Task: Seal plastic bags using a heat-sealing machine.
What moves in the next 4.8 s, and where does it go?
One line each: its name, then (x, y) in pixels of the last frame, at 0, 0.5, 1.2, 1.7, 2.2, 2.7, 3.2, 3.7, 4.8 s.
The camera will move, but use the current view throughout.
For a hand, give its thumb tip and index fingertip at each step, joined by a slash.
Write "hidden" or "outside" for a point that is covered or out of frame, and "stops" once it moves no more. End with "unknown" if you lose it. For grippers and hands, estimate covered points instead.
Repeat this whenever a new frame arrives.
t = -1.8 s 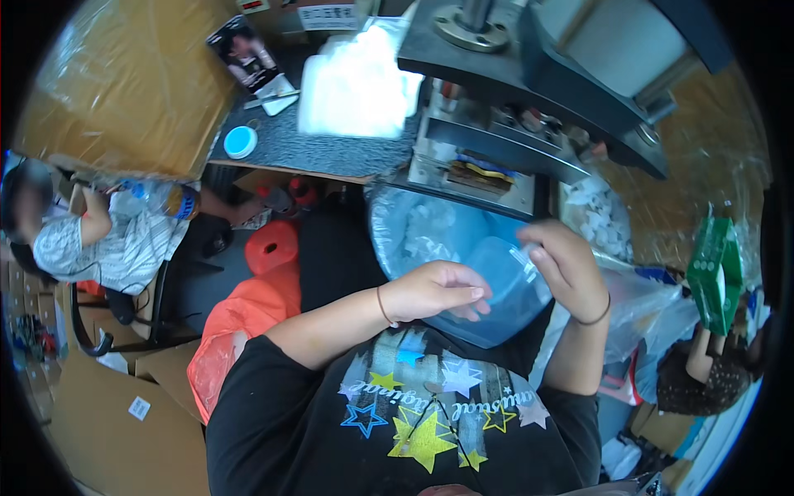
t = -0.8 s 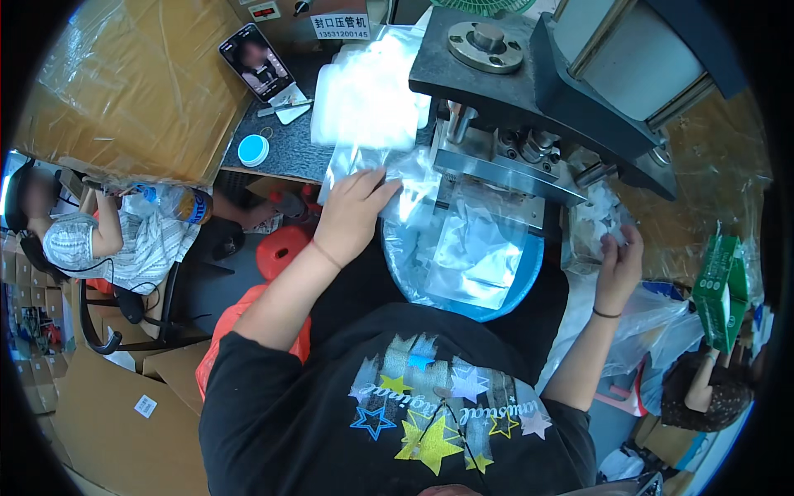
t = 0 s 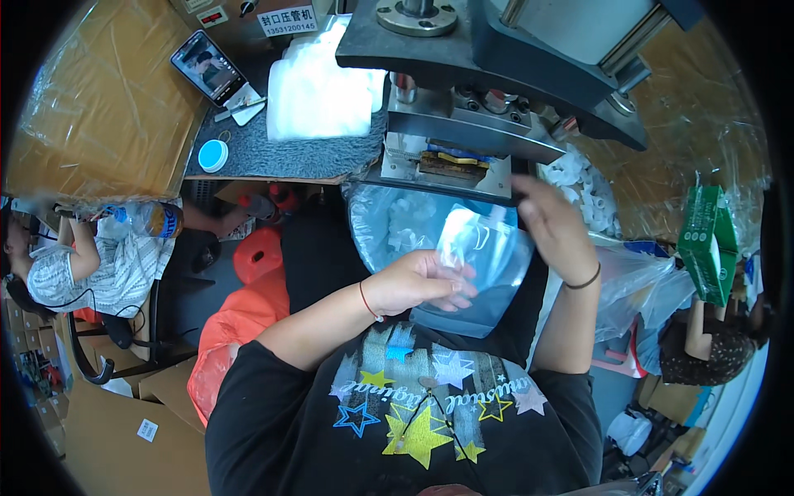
clear plastic pouch: (471, 270) (448, 225) hidden hidden hidden hidden hidden hidden hidden
clear plastic pouch: hidden hidden (446, 236) (448, 249) (438, 262) (428, 256) (442, 233) (450, 233) hidden
white plastic spout: hidden hidden (501, 208) (482, 216) (456, 234) (441, 206) hidden hidden hidden
left hand: (459, 278)/(471, 276) (394, 156)/(378, 147) (415, 245)/(414, 250) (436, 261)/(441, 265) (428, 278)/(437, 280) (411, 264)/(421, 257) (433, 230)/(443, 219) (370, 114)/(346, 79) (431, 244)/(434, 246)
right hand: (526, 203)/(520, 186) (558, 197)/(565, 183) (506, 211)/(502, 202) (482, 222)/(483, 210) (458, 242)/(455, 225) (454, 229)/(456, 222) (438, 222)/(433, 213) (475, 302)/(455, 286) (493, 209)/(491, 199)

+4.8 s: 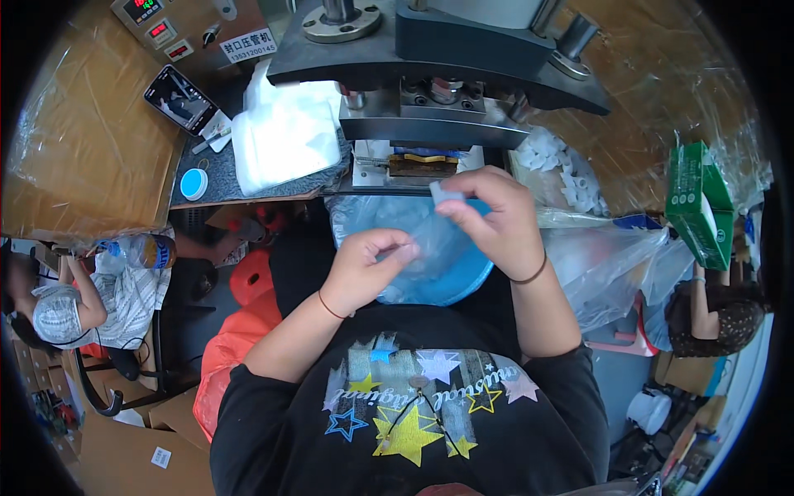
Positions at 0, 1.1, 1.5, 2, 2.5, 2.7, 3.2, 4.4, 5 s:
clear plastic pouch: (428, 246) (425, 220) hidden hidden hidden hidden hidden hidden hidden
clear plastic pouch: hidden hidden (406, 222) (467, 273) (470, 272) (448, 258) (429, 228) hidden hidden
clear plastic pouch: hidden hidden hidden hidden hidden hidden hidden (455, 261) (431, 227)
white plastic spout: hidden hidden (476, 216) (487, 231) (488, 233) (463, 206) hidden hidden hidden
white plastic spout: hidden hidden hidden hidden hidden (543, 169) hidden (473, 209) hidden
left hand: (407, 247)/(411, 248) (326, 175)/(296, 148) (375, 233)/(378, 227) (446, 273)/(456, 276) (445, 278)/(454, 278) (434, 258)/(439, 257) (389, 191)/(374, 174) (440, 269)/(449, 262) (339, 176)/(311, 145)
right hand: (460, 203)/(458, 193) (539, 179)/(536, 164) (487, 212)/(485, 205) (494, 222)/(494, 221) (490, 227)/(488, 222) (534, 181)/(536, 168) (549, 183)/(550, 169) (525, 192)/(521, 169) (539, 191)/(540, 177)

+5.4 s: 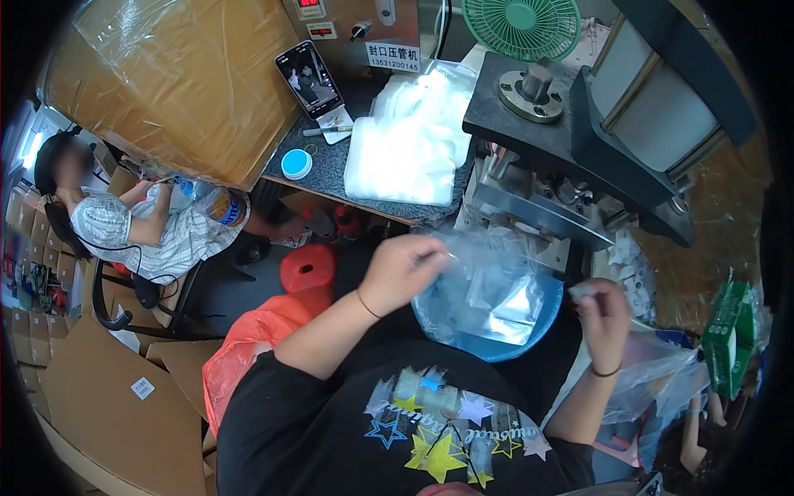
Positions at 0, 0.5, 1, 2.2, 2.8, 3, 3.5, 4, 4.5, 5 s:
clear plastic pouch: (469, 263) (524, 335) (506, 283) hidden hidden hidden hidden hidden hidden hidden
clear plastic pouch: hidden hidden hidden (507, 319) (535, 364) (566, 372) (634, 431) (669, 344) hidden hidden
white plastic spout: (581, 293) (556, 312) (526, 230) hidden hidden hidden hidden hidden hidden hidden
white plastic spout: hidden hidden hidden (522, 275) (546, 314) (584, 332) (645, 341) (684, 345) hidden hidden
large translucent plastic bag: (651, 372) (651, 372) (651, 372) (651, 372) (651, 372) (651, 372) (651, 372) (651, 372) (663, 417) (616, 364)
left hand: (444, 257)/(446, 255) (509, 333)/(513, 341) (500, 285)/(510, 280) (479, 333)/(490, 325) (460, 345)/(467, 328) (451, 349)/(456, 336) (450, 344)/(450, 336) (441, 325)/(439, 320) (444, 333)/(441, 328) (471, 352)/(479, 340)
right hand: (588, 295)/(593, 294) (562, 307)/(569, 304) (605, 274)/(611, 259) (557, 331)/(563, 309) (559, 345)/(557, 344) (586, 361)/(583, 360) (630, 438)/(632, 437) (665, 353)/(667, 350) (647, 382)/(644, 381) (577, 386)/(584, 386)

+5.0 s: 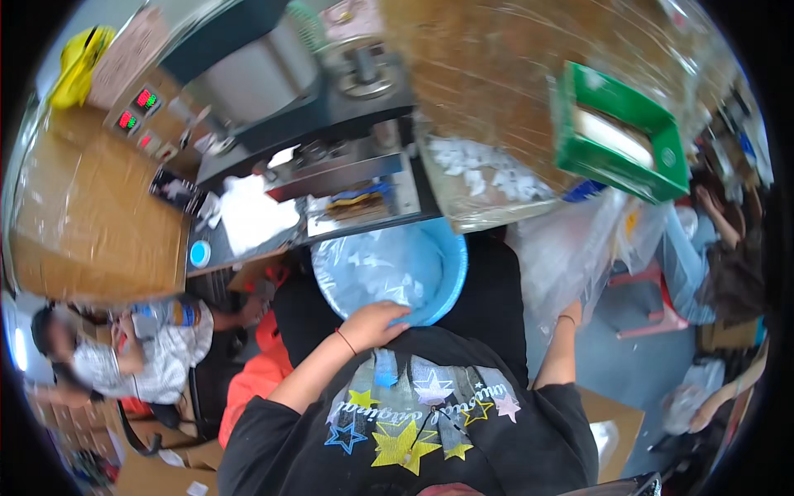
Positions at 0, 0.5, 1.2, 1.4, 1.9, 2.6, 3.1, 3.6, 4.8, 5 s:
clear plastic pouch: hidden (272, 233) (369, 269) (392, 271) (394, 288) (367, 252) hidden hidden hidden hidden
clear plastic pouch: hidden hidden hidden hidden hidden hidden (368, 259) (393, 278) (361, 262) hidden
clear plastic pouch: hidden hidden hidden hidden hidden hidden hidden hidden (324, 243) (366, 259)
white plastic spout: hidden hidden (479, 170) (398, 227) (404, 241) hidden hidden hidden hidden hidden
white plastic spout: hidden hidden hidden hidden hidden (471, 167) (363, 216) (392, 233) hidden hidden
white plastic spout: hidden hidden hidden hidden hidden hidden hidden hidden (390, 241) (352, 217)
large translucent plastic bag: (568, 254) (566, 266) (462, 228) stops
left hand: (402, 322)/(405, 309) (292, 259)/(282, 235) (348, 277)/(354, 279) (370, 283)/(374, 284) (384, 293)/(396, 291) (284, 233)/(265, 214) (347, 274)/(351, 272) (384, 286)/(397, 289) (301, 259)/(306, 258) (342, 269)/(347, 272)
right hand: (564, 296)/(572, 291) (588, 298)/(597, 301) (473, 179)/(483, 174) (399, 230)/(399, 217) (429, 199)/(429, 190) (480, 175)/(480, 158) (361, 223)/(369, 220) (390, 219)/(395, 219) (399, 232)/(398, 225) (364, 217)/(366, 213)

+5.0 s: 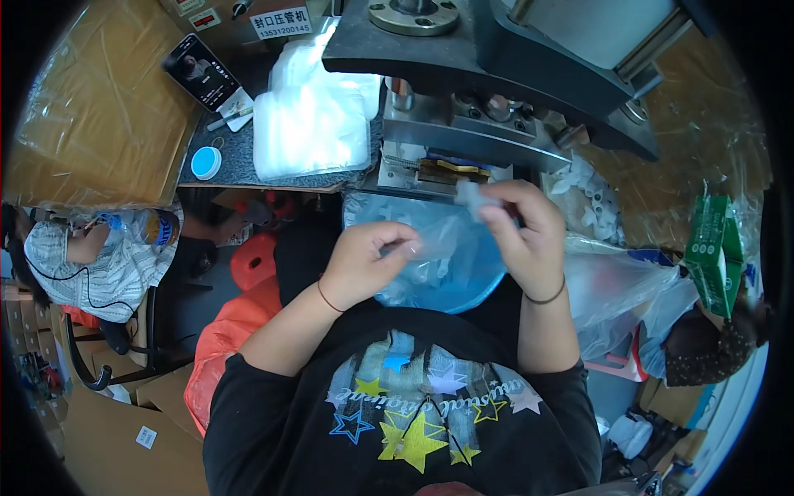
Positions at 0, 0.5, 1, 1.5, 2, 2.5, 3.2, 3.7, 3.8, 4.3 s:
clear plastic pouch: (440, 238) (474, 272) (453, 234) (448, 238) hidden hidden hidden hidden hidden hidden
clear plastic pouch: hidden hidden hidden (335, 173) (450, 243) (478, 279) (449, 239) (442, 238) (442, 238) hidden
clear plastic pouch: hidden hidden hidden hidden hidden hidden hidden (339, 187) (382, 204) (476, 286)
white plastic spout: (471, 197) (503, 233) (462, 171) hidden hidden hidden hidden hidden hidden hidden
white plastic spout: hidden hidden hidden hidden (472, 200) (510, 243) hidden hidden hidden hidden
white plastic spout: hidden hidden hidden hidden hidden hidden hidden (575, 210) (523, 223) (506, 254)
left hand: (412, 244)/(414, 246) (455, 273)/(463, 277) (443, 238)/(450, 231) (350, 196)/(340, 158) (428, 252)/(432, 254) (458, 273)/(466, 277) (443, 217)/(445, 209) (337, 196)/(340, 183) (357, 210)/(361, 205) (463, 290)/(469, 296)
right hand: (493, 206)/(489, 199) (509, 221)/(509, 218) (559, 199)/(556, 184) (572, 202)/(572, 195) (484, 210)/(491, 198) (512, 229)/(511, 224) (572, 218)/(574, 205) (573, 218)/(575, 202) (527, 220)/(524, 210) (506, 245)/(510, 239)

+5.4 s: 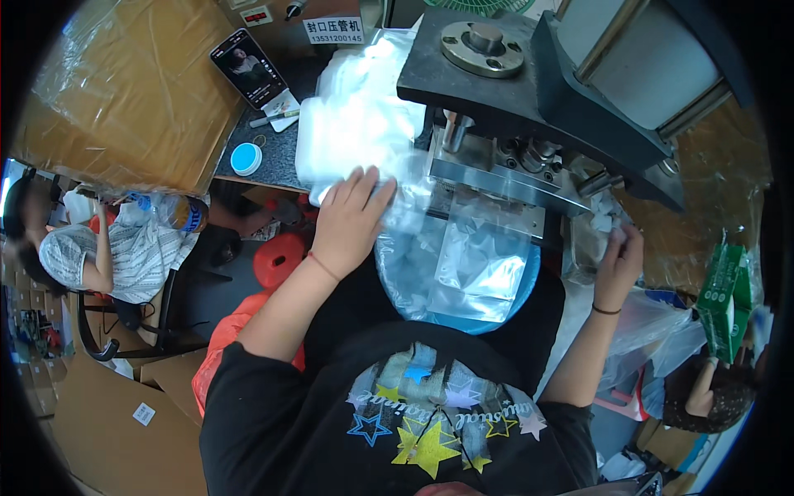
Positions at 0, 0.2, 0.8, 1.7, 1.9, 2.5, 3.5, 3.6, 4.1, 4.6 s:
clear plastic pouch: (378, 192) (425, 232) (497, 311) (477, 263) hidden hidden hidden hidden hidden hidden
clear plastic pouch: hidden hidden hidden (392, 197) (461, 254) (494, 302) (478, 264) hidden hidden hidden
clear plastic pouch: hidden hidden hidden hidden hidden hidden (447, 240) (468, 265) (487, 292) (478, 268)
white plastic spout: (617, 228) (527, 256) (525, 264) hidden hidden hidden hidden hidden hidden hidden
white plastic spout: hidden hidden hidden hidden (509, 249) (523, 255) hidden hidden hidden hidden
white plastic spout: hidden hidden hidden hidden hidden hidden (518, 253) (519, 242) (513, 238) hidden
left hand: (374, 193)/(370, 166) (402, 235)/(404, 231) (486, 309)/(493, 314) (385, 210)/(390, 200) (432, 252)/(433, 251) (483, 303)/(493, 305) (415, 246)/(419, 246) (439, 262)/(439, 263) (478, 298)/(487, 301) (451, 221)/(438, 188)
right hand: (605, 231)/(613, 224) (544, 255)/(546, 243) (540, 255)/(537, 248) (591, 248)/(591, 237) (518, 253)/(518, 245) (553, 251)/(551, 239) (537, 249)/(538, 239) (522, 247)/(521, 237) (578, 229)/(580, 213) (596, 238)/(599, 223)

